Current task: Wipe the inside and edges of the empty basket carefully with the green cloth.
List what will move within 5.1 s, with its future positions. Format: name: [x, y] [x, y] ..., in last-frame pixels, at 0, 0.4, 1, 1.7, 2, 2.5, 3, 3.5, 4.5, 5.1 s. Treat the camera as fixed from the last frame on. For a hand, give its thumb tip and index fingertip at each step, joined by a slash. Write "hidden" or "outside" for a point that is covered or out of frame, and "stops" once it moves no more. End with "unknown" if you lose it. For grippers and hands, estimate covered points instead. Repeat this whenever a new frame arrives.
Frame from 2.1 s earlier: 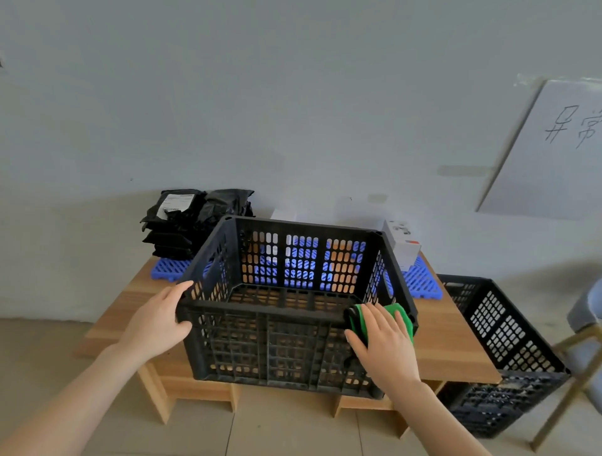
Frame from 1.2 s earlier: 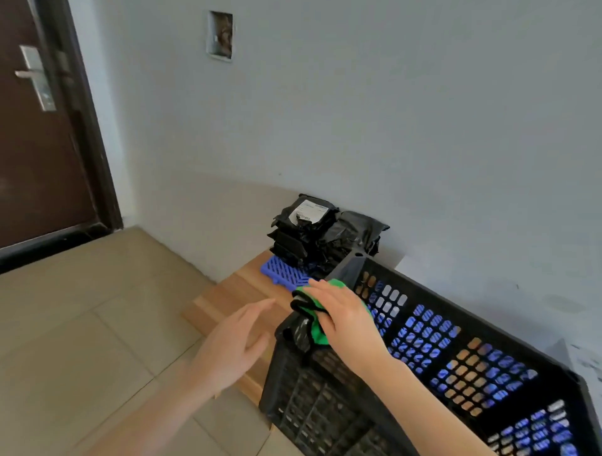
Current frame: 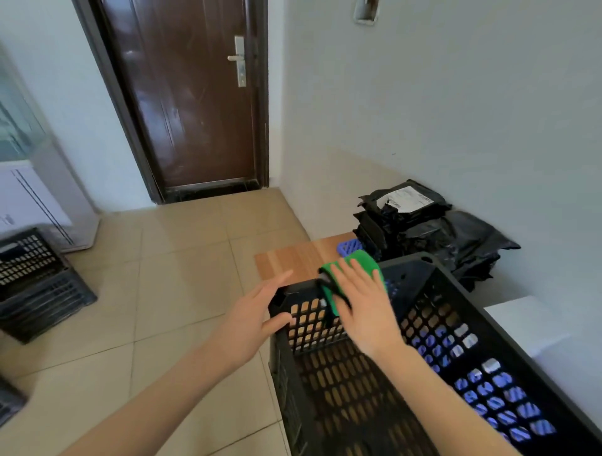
green cloth with black trim: [348, 277] [357, 278] [314, 287] [424, 261] [468, 309] [469, 303] [543, 393] outside [597, 448] [510, 350]
left hand: [292, 313]/[293, 268] [291, 313]/[289, 265] [291, 317]/[286, 259] [376, 262]/[388, 241] [412, 278]/[432, 254] [416, 281]/[434, 245] [413, 291]/[439, 254] [412, 291]/[446, 251] [410, 291]/[443, 246] [405, 293]/[444, 253]
right hand: [334, 292]/[330, 263] [350, 294]/[346, 263] [307, 310]/[302, 277] [398, 256]/[428, 242] [447, 294]/[486, 286] [438, 285]/[472, 273] [515, 373]/[567, 368] [571, 416]/outside [559, 404]/outside [480, 326]/[520, 323]

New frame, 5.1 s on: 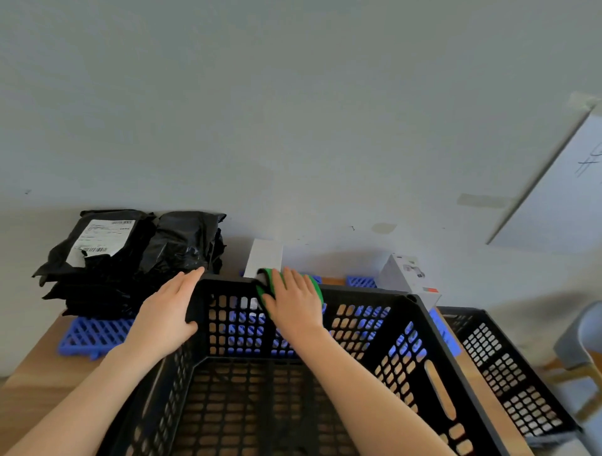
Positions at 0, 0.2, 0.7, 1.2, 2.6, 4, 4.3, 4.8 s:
green cloth with black trim: [286, 289] [341, 294] [395, 303] [418, 321] [467, 408] [441, 383] [413, 314] [479, 450]
left hand: [198, 322]/[198, 264] [199, 315]/[196, 264] [335, 319]/[343, 279] [375, 332]/[383, 290] [360, 337]/[375, 298] [364, 337]/[376, 298] [364, 337]/[377, 298] [352, 345]/[369, 308]
right hand: [264, 291]/[275, 268] [322, 292]/[335, 271] [395, 303]/[412, 283] [437, 347]/[447, 327] [441, 403]/[482, 389] [442, 383]/[452, 341] [411, 318]/[420, 288] [480, 455]/[486, 399]

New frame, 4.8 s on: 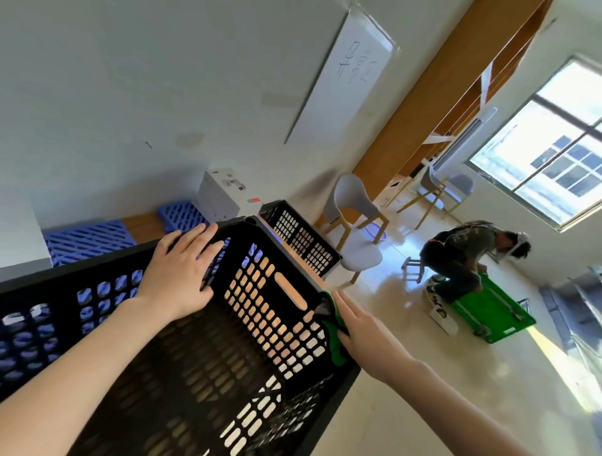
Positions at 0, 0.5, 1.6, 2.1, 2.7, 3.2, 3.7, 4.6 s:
green cloth with black trim: [331, 323] [254, 236] [62, 310] outside outside outside outside outside
left hand: [206, 293]/[212, 246] [214, 282]/[221, 235] outside outside outside outside outside outside
right hand: [332, 326]/[329, 286] [254, 241]/[257, 207] [64, 328]/[40, 280] outside outside outside outside outside

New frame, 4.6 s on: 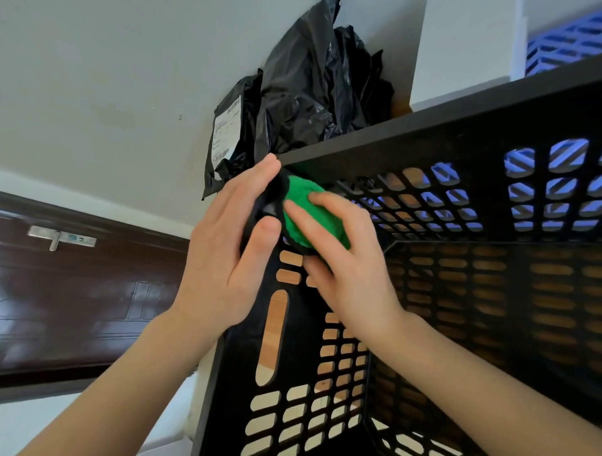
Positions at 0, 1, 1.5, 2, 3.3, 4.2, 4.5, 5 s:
green cloth with black trim: [309, 215] [378, 268] [313, 241] [327, 246] [365, 295] [300, 320] [364, 336] [335, 341]
right hand: [317, 246]/[300, 199] [376, 284]/[377, 245] [315, 276]/[302, 228] [328, 277]/[325, 228] [365, 314]/[360, 272] [312, 359]/[289, 307] [363, 358]/[353, 313] [341, 379]/[326, 329]

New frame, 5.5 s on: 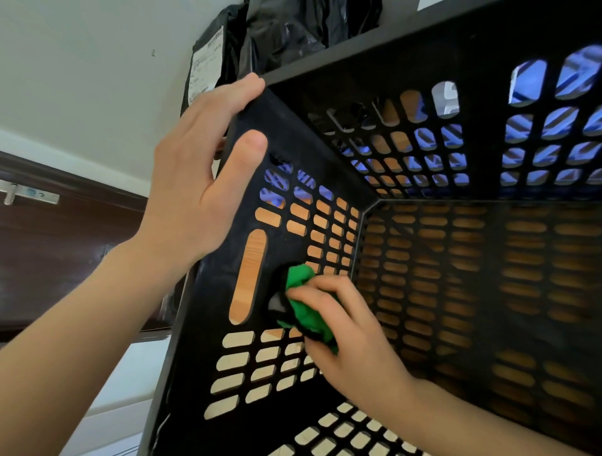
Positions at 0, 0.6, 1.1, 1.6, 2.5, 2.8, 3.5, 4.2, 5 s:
green cloth with black trim: [303, 304] [327, 313] [311, 319] [230, 360] [323, 369] [256, 405] [338, 385] [284, 277] [277, 335]
left hand: [249, 121]/[257, 78] [240, 122]/[258, 84] [242, 189]/[242, 131] [208, 450]/[175, 325] [189, 433]/[170, 320] [193, 420]/[173, 320] [193, 421]/[175, 319] [195, 422]/[173, 320] [198, 412]/[168, 318]
right hand: [309, 338]/[291, 292] [328, 345]/[313, 301] [317, 349]/[299, 306] [250, 392]/[202, 359] [339, 400]/[305, 369] [269, 428]/[232, 393] [342, 387]/[304, 363] [299, 295]/[278, 255] [292, 352]/[264, 318]

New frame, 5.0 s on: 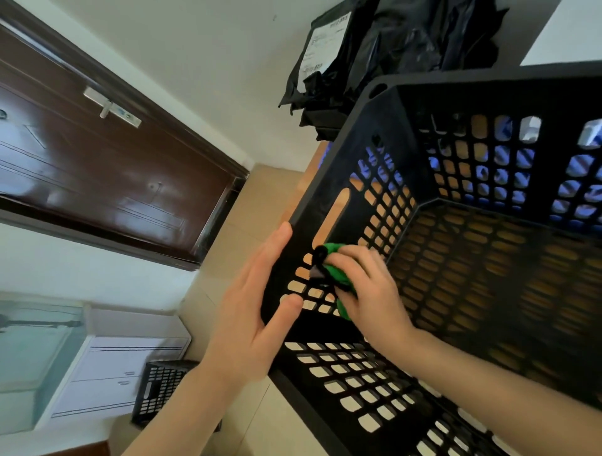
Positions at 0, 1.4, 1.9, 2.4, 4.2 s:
green cloth with black trim: [332, 271] [360, 147] [318, 223] [290, 292] [547, 185]
left hand: [298, 282]/[286, 226] [273, 288]/[256, 227] [274, 289]/[261, 227] [277, 287]/[264, 230] [333, 217]/[308, 143]
right hand: [338, 287]/[328, 255] [364, 157]/[363, 125] [330, 237]/[316, 216] [298, 306]/[281, 296] [531, 242]/[482, 197]

